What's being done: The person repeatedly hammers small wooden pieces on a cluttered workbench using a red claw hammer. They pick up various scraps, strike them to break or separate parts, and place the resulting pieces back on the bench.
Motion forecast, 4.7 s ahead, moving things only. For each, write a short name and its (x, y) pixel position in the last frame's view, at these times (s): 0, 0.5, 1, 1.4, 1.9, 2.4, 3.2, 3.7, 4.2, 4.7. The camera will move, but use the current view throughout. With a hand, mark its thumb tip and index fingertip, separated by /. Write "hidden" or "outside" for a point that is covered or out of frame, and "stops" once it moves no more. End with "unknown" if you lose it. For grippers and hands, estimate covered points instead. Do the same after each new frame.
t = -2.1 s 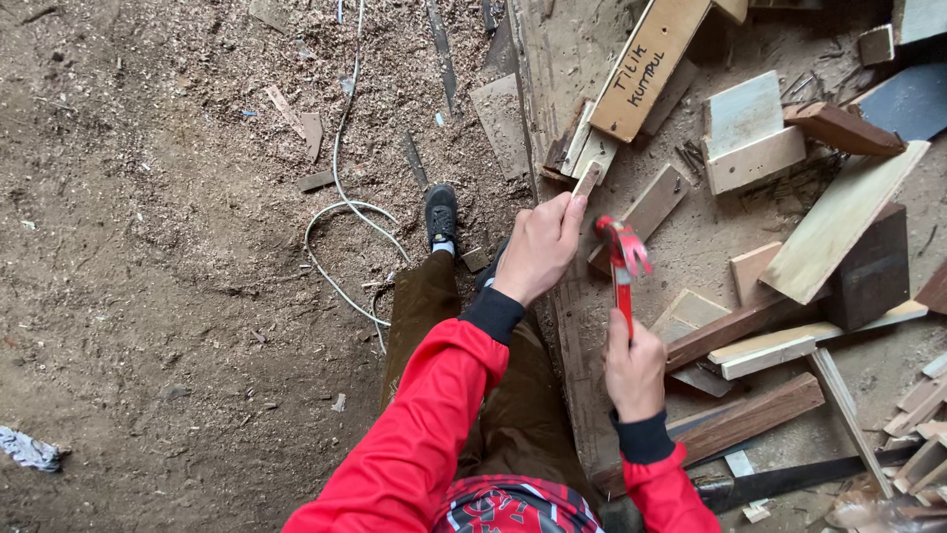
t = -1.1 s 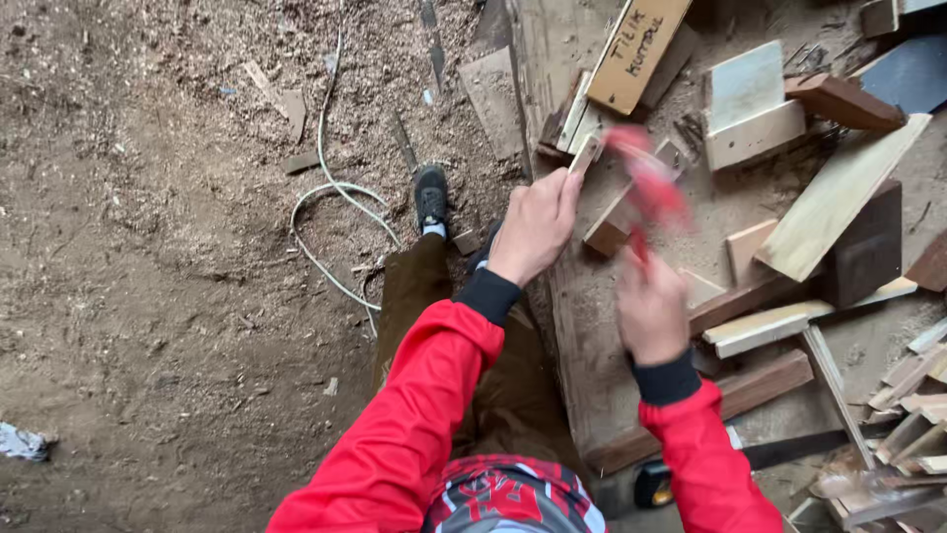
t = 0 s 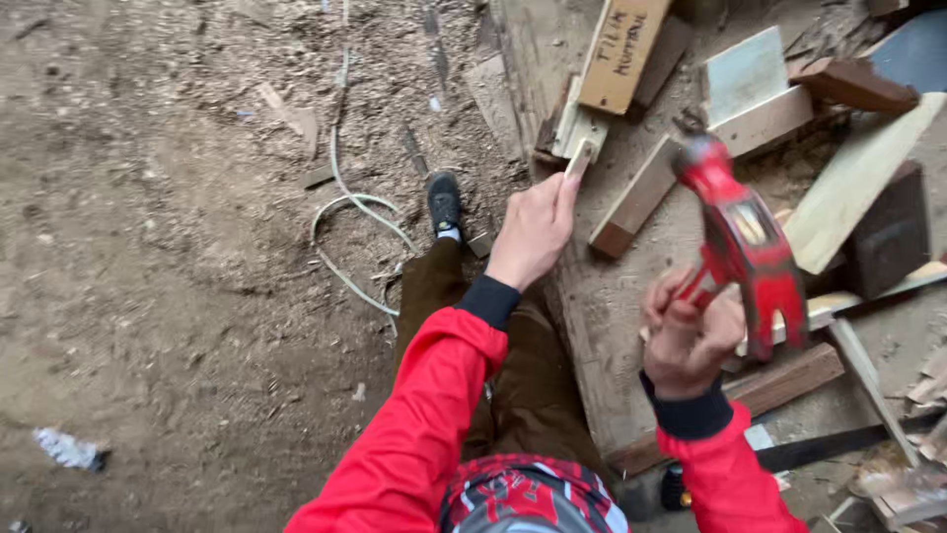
red claw hammer: (713, 274) (615, 229) (660, 249) (683, 280) (701, 363) stops
wooden arrow sign with lettering and attached handle: (618, 56) (608, 57) (610, 99) (663, 159) (718, 296) (702, 353) (786, 318) (852, 306) (884, 347) (932, 324)
left hand: (573, 173)/(571, 187) (567, 165)/(567, 169) (553, 240)/(542, 251) (588, 325)/(562, 323) (563, 416)/(558, 381) (576, 300)/(562, 289) (747, 332)/(714, 346) (816, 331)/(753, 345) outside/(903, 399) (939, 386)/(918, 356)
right hand: (692, 283)/(667, 279) (613, 247)/(618, 255) (664, 258)/(645, 280) (683, 316)/(665, 299) (656, 372)/(642, 373) (676, 448)/(668, 446) (704, 453)/(685, 443) (726, 438)/(743, 432) (714, 435)/(716, 416) (749, 443)/(739, 425)

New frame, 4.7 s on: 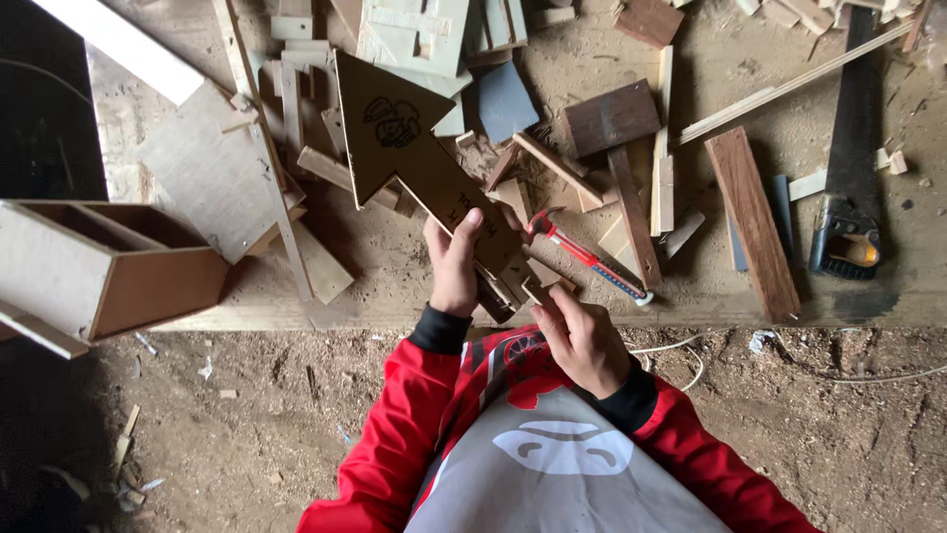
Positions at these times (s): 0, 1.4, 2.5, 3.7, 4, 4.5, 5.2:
red claw hammer: (586, 256) (586, 256) (572, 229) (435, 314) (430, 317) (448, 317) (463, 310)
wooden arrow sign with lettering and attached handle: (448, 195) (499, 223) (482, 242) (477, 242) (477, 238) stops
left hand: (474, 213)/(482, 193) (473, 293)/(478, 251) (427, 294)/(419, 286) (415, 283)/(420, 285) stops
right hand: (535, 310)/(543, 295) (464, 327)/(462, 328) (600, 258)/(609, 233) (455, 325)/(471, 336) (452, 324)/(462, 335) (461, 329)/(479, 342) (462, 318)/(467, 329)

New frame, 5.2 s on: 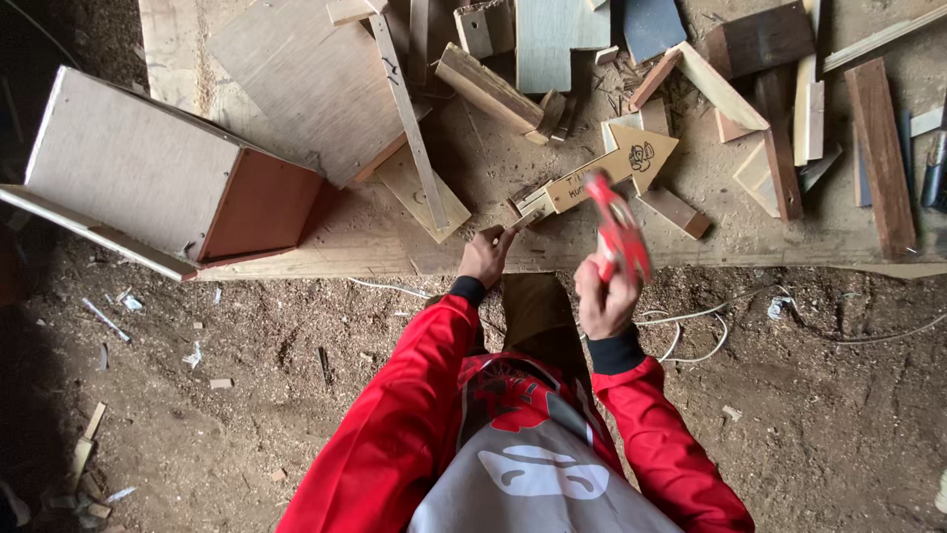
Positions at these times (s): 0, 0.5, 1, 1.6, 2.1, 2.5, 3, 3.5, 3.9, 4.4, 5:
red claw hammer: (611, 255) (566, 251) (563, 242) (677, 232) (672, 262) stops
wooden arrow sign with lettering and attached handle: (587, 181) (592, 174) (587, 164) (527, 180) (538, 178) (639, 210) (826, 328) (671, 163) (762, 203) outside outside
left hand: (512, 229)/(506, 236) (514, 225)/(509, 235) (511, 220)/(507, 239) (519, 290)/(527, 306) (543, 282)/(541, 288) (504, 334)/(506, 329) (413, 293)/(401, 302) (479, 313)/(470, 323) (515, 305)/(508, 313) (529, 313)/(525, 319) (537, 318)/(531, 321)
right hand: (586, 268)/(583, 284) (565, 277)/(561, 289) (563, 261)/(565, 279) (665, 235)/(649, 257) (542, 265)/(540, 295) (629, 305)/(603, 321) (747, 335)/(719, 342) (716, 260)/(699, 287) (835, 243)/(805, 274) outside/(943, 275) (918, 244)/(880, 267)

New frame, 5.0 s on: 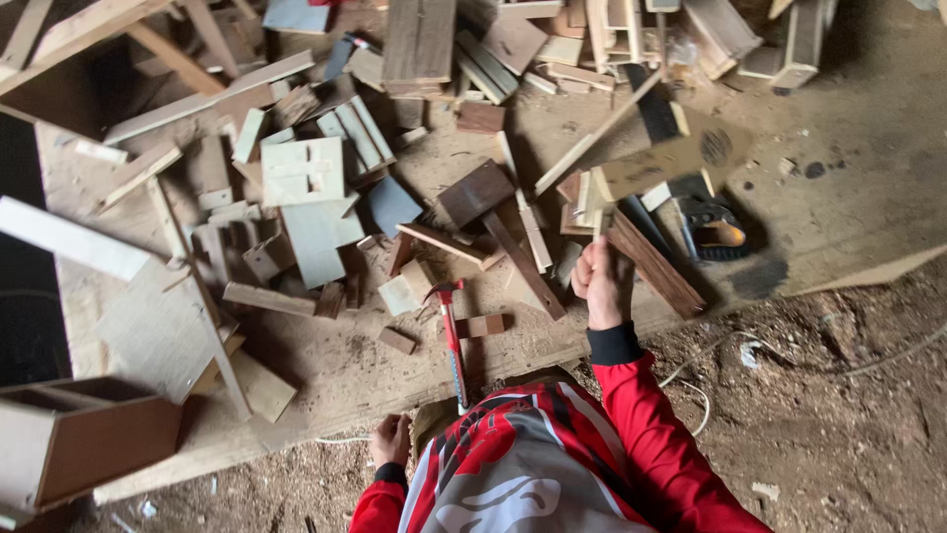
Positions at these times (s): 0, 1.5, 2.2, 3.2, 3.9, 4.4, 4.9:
wooden arrow sign with lettering and attached handle: (654, 164) (382, 324) (524, 182) (363, 314) (265, 331) (252, 333) (256, 322)
left hand: (407, 408)/(410, 413) (407, 403)/(412, 406) (408, 401)/(412, 404) (370, 350)/(368, 338) (266, 347)/(297, 317) (278, 331)/(300, 325) (298, 328)/(323, 325)
right hand: (601, 236)/(592, 265) (452, 295)/(462, 313) (510, 243)/(520, 271) (432, 374)/(453, 387) (365, 349)/(381, 371) (347, 371)/(347, 343) (293, 407)/(286, 375)

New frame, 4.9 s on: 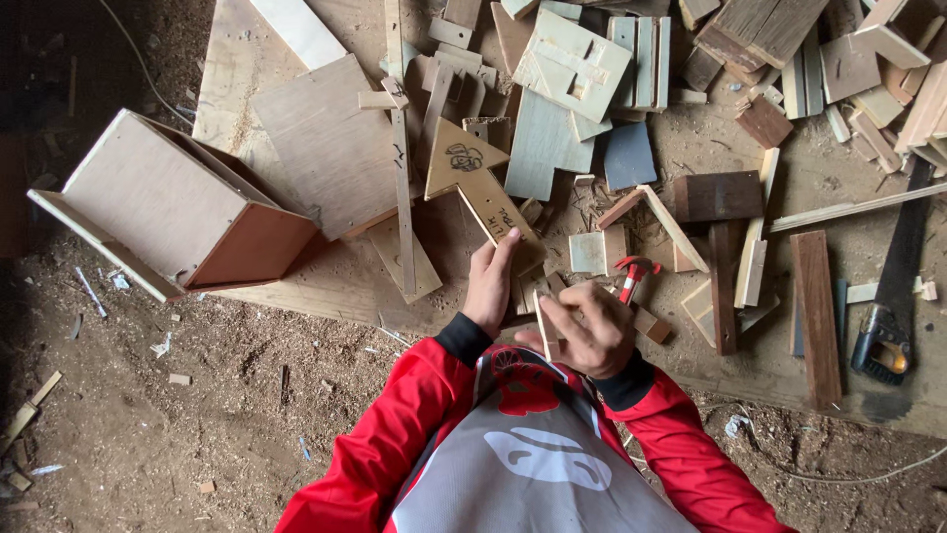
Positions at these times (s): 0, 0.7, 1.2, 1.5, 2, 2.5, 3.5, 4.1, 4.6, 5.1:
wooden arrow sign with lettering and attached handle: (490, 207) (492, 207) (502, 207) (502, 204) (448, 205) (499, 195) (575, 259) (480, 276) (462, 271) (461, 272)
left hand: (511, 234)/(527, 242) (514, 238)/(526, 247) (515, 235)/(535, 250) (520, 240)/(541, 247) (474, 221)/(492, 236) (480, 235)/(491, 211) (568, 286)/(565, 281) (502, 302)/(497, 295) (471, 295)/(467, 289) (467, 313)/(465, 305)
right hand: (522, 330)/(545, 299) (524, 355)/(547, 305) (541, 398)/(542, 302) (582, 411)/(570, 290) (565, 313)/(570, 277) (563, 304)/(563, 316) (623, 360)/(637, 359) (640, 366)/(647, 366) (715, 313)/(715, 318) (703, 300)/(708, 301)

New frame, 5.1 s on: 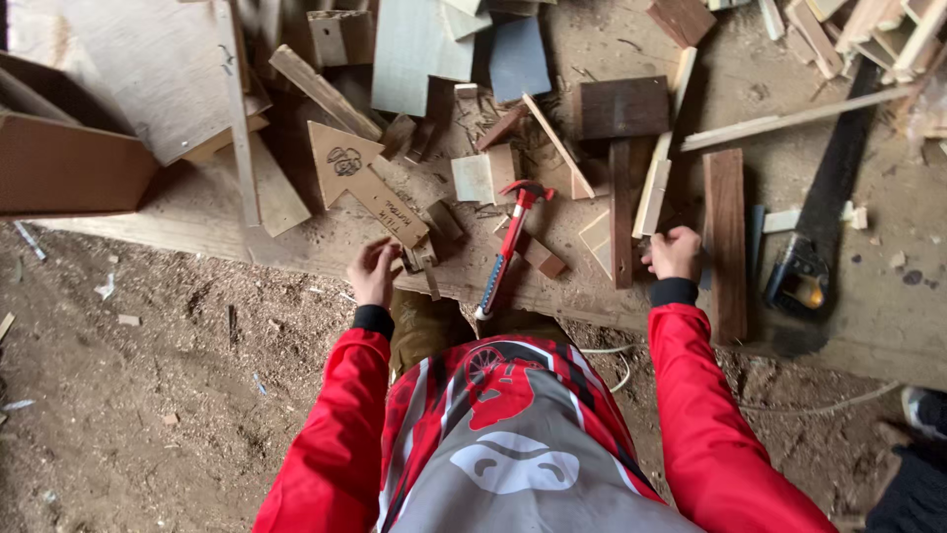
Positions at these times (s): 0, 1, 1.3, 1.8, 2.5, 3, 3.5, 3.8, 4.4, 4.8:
red claw hammer: (506, 247) (506, 247) (506, 247) (506, 247) (500, 249) (545, 255) (580, 289) (561, 251) (557, 243) (507, 278)
wooden arrow sign with lettering and attached handle: (382, 203) (381, 205) (384, 211) (386, 211) (396, 223) (380, 219) (403, 239) (442, 246) (412, 234) (404, 249)
short brown rectangular wood block: (533, 250) (533, 250) (533, 250) (533, 250) (533, 250) (528, 237) (535, 227) (535, 227) (531, 233) (467, 269)
left hand: (390, 248)/(389, 238) (431, 272)/(415, 273) (425, 276)/(407, 271) (441, 289)/(434, 279) (450, 294)/(455, 290) (436, 257)/(460, 239) (445, 281)/(442, 221) (448, 276)/(449, 228) (420, 276)/(414, 222) (411, 287)/(415, 225)
right hand: (657, 233)/(663, 233) (643, 242)/(650, 252) (643, 243)/(648, 250) (643, 257)/(645, 256) (530, 237)/(547, 236) (565, 268)/(575, 261) (575, 298)/(586, 300) (556, 258)/(574, 252) (543, 257)/(557, 245) (500, 302)/(519, 273)

